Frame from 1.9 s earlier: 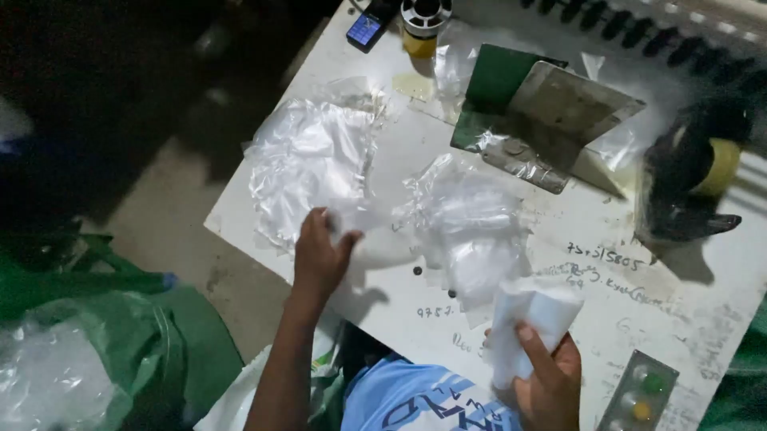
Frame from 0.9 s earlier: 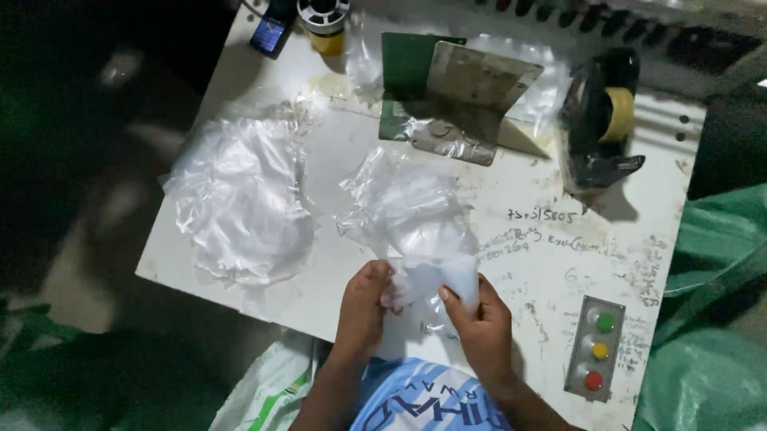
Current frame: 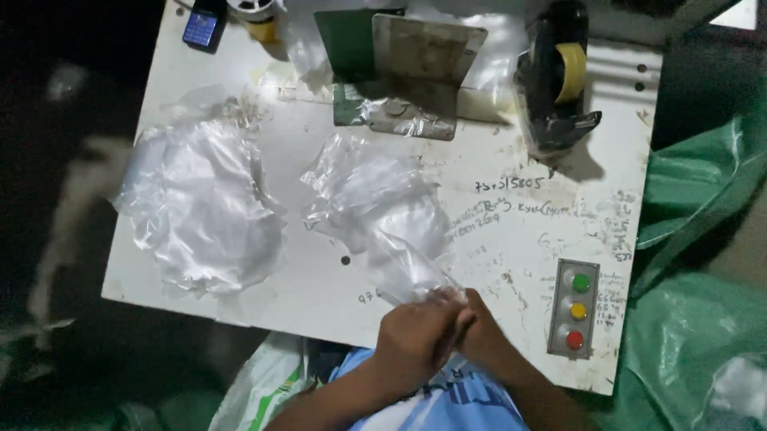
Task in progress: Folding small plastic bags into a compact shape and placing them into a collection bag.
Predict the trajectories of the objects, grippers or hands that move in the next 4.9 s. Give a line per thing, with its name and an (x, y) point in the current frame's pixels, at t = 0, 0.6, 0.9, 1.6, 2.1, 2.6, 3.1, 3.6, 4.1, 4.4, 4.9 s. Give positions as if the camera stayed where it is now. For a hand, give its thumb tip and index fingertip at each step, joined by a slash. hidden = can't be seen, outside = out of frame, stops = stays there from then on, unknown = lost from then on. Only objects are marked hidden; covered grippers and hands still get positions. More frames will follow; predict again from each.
stack of small clear plastic bags: (410, 271) (457, 273) stops
stack of small clear plastic bags: (374, 198) (374, 198) (384, 194) (407, 315) (411, 315) (387, 311) (411, 271) (409, 271) (411, 272) (376, 280) (387, 290)
single clear plastic bag: hidden hidden hidden hidden hidden hidden hidden (215, 246) (234, 242) (334, 258) (358, 260)
left hand: (468, 316)/(464, 309) (376, 214)/(309, 203) (386, 206)/(381, 211) (353, 320)/(366, 293) (389, 346)/(393, 315) (374, 327)/(371, 349) (348, 278)/(320, 257) (272, 255)/(257, 253) (271, 261)/(271, 251) (346, 272)/(355, 276) (370, 253)/(372, 264)
right hand: (437, 308)/(423, 299) (419, 234)/(435, 202) (406, 244)/(450, 179) (442, 301)/(426, 259) (405, 151)/(405, 160) unknown

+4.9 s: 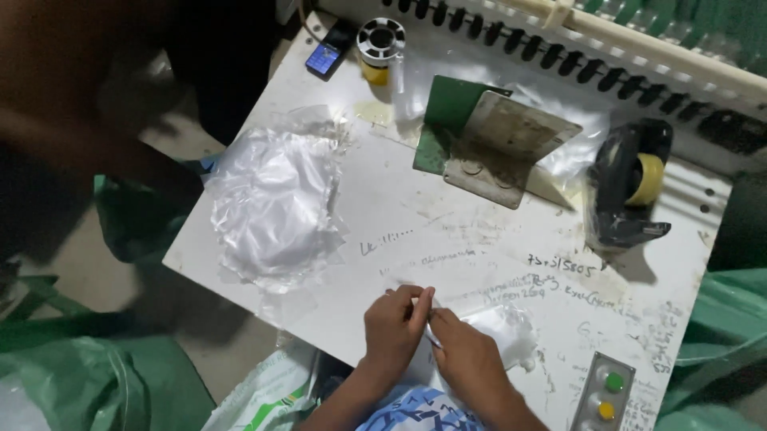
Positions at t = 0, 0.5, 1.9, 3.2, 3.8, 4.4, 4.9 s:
stack of small clear plastic bags: (503, 335) (503, 335) (503, 335) (503, 335) (503, 335) (506, 364) (480, 367)
stack of small clear plastic bags: (431, 329) (421, 294) (422, 325) (436, 304) (474, 318) (590, 310) (593, 308)
left hand: (425, 290)/(423, 300) (458, 313)/(451, 323) (423, 306)/(421, 296) (435, 319)/(427, 322) (479, 328)/(478, 329) (511, 339)/(518, 318) (473, 343)/(483, 330)
right hand: (431, 341)/(424, 313) (455, 331)/(440, 331) (428, 358)/(430, 323) (674, 221)/(666, 248) (497, 320)/(505, 349) (587, 316)/(633, 305) (481, 374)/(511, 329)

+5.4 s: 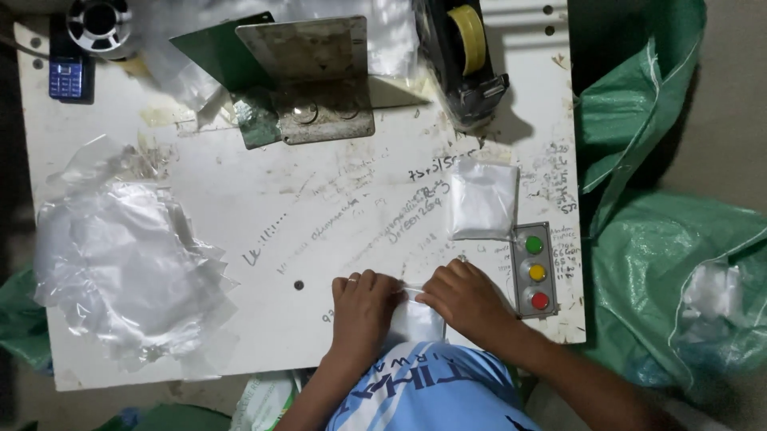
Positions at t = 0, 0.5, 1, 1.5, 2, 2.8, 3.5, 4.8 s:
stack of small clear plastic bags: (415, 318) (389, 294) (384, 267) (424, 271) (484, 186) (737, 145) (654, 173) hidden
stack of small clear plastic bags: (483, 199) (483, 199) (483, 199) (483, 199) (481, 192) (731, 149) (651, 175) hidden
left hand: (398, 291)/(393, 290) (371, 297)/(363, 302) (395, 292)/(390, 298) (418, 277)/(416, 278) (473, 213)/(442, 185) (463, 198)/(450, 185) (465, 203)/(457, 188) (411, 273)/(413, 258)
right hand: (420, 299)/(429, 293) (501, 98)/(505, 109) (510, 120)/(516, 137) (436, 259)/(446, 266) (473, 196)/(511, 189) (746, 131)/outside (665, 175)/(663, 179) (423, 261)/(409, 243)

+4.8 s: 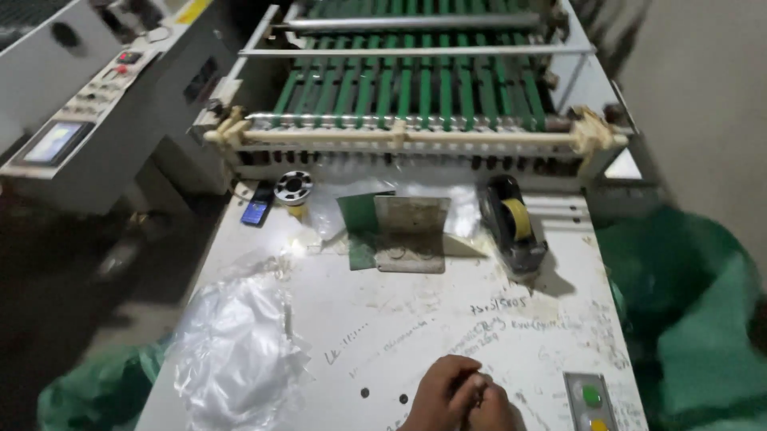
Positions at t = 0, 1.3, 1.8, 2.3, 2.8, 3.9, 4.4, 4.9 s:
stack of small clear plastic bags: (465, 213) (492, 259) (496, 346) outside outside outside outside outside
stack of small clear plastic bags: (326, 213) (316, 205) (396, 337) (385, 335) stops
single clear plastic bag: hidden hidden hidden hidden hidden (239, 346) (294, 348) (399, 417)
left hand: (476, 375)/(477, 364) (311, 230)/(296, 213) (384, 322)/(349, 287) outside outside/(434, 423) (245, 356)/(248, 364) (301, 374)/(305, 377) (410, 423)/(412, 425)
right hand: (478, 394)/(465, 374) (499, 270)/(531, 266) (502, 350)/(527, 337) outside/(462, 425) outside/(453, 425) (460, 430)/(466, 412) outside/(468, 406) outside/(432, 428)

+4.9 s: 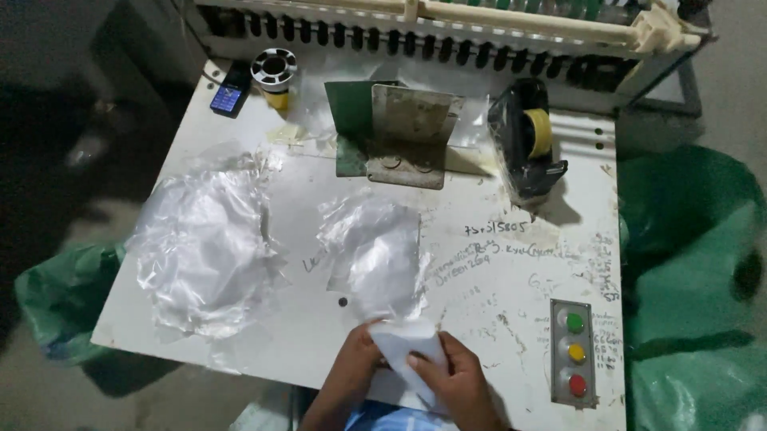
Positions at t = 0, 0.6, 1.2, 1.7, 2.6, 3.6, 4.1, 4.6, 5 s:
stack of small clear plastic bags: (410, 353) (420, 370) (452, 328) (457, 338) (467, 363) (474, 356) (455, 283) (464, 288) (493, 313)
single clear plastic bag: (381, 335) (371, 336) (454, 322) hidden hidden hidden hidden hidden hidden
left hand: (392, 342)/(393, 343) (423, 334)/(413, 342) (481, 352)/(475, 347) (457, 347)/(457, 330) (463, 339)/(460, 328) (457, 334)/(455, 334) (469, 304)/(462, 301) (480, 311)/(480, 310) (489, 298)/(485, 300)
right hand: (413, 362)/(414, 348) (423, 378)/(416, 345) (509, 335)/(495, 318) (482, 335)/(487, 321) (473, 366)/(493, 317) (496, 320)/(494, 309) (559, 150)/(559, 170) (549, 229)/(546, 240) (498, 290)/(513, 294)

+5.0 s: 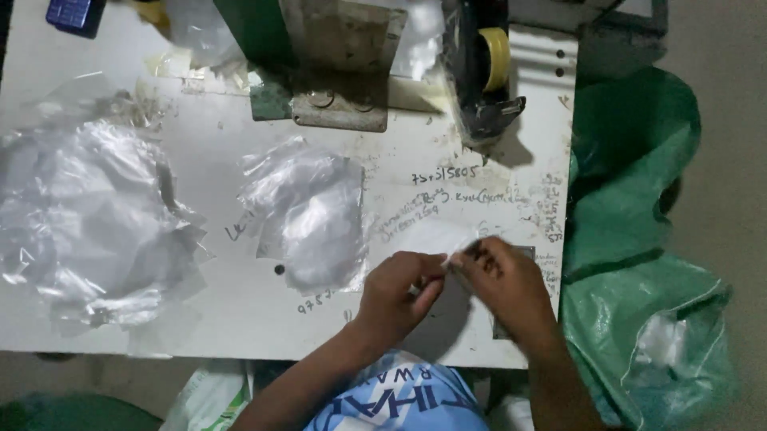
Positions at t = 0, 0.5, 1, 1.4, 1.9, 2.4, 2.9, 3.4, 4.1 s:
stack of small clear plastic bags: (446, 266) (493, 200) stops
stack of small clear plastic bags: (306, 215) (306, 215) (339, 218) (375, 358) (396, 295) (414, 281) (396, 301) (379, 295) (367, 298)
single clear plastic bag: hidden hidden hidden hidden hidden (103, 256) (165, 258) (330, 300) (343, 281)
left hand: (442, 266)/(437, 268) (313, 235)/(308, 234) (324, 218)/(300, 221) (360, 386)/(351, 390) (357, 318)/(334, 288) (161, 272)/(146, 270) (214, 270)/(212, 265) (311, 276)/(325, 296) (371, 293)/(374, 295)
right hand: (451, 255)/(467, 254) (459, 244)/(470, 227) (358, 253)/(394, 207) (412, 381)/(401, 370) (393, 315)/(396, 299) (383, 310)/(391, 286) (379, 307)/(389, 282) (372, 300)/(375, 294) (382, 313)/(372, 305)

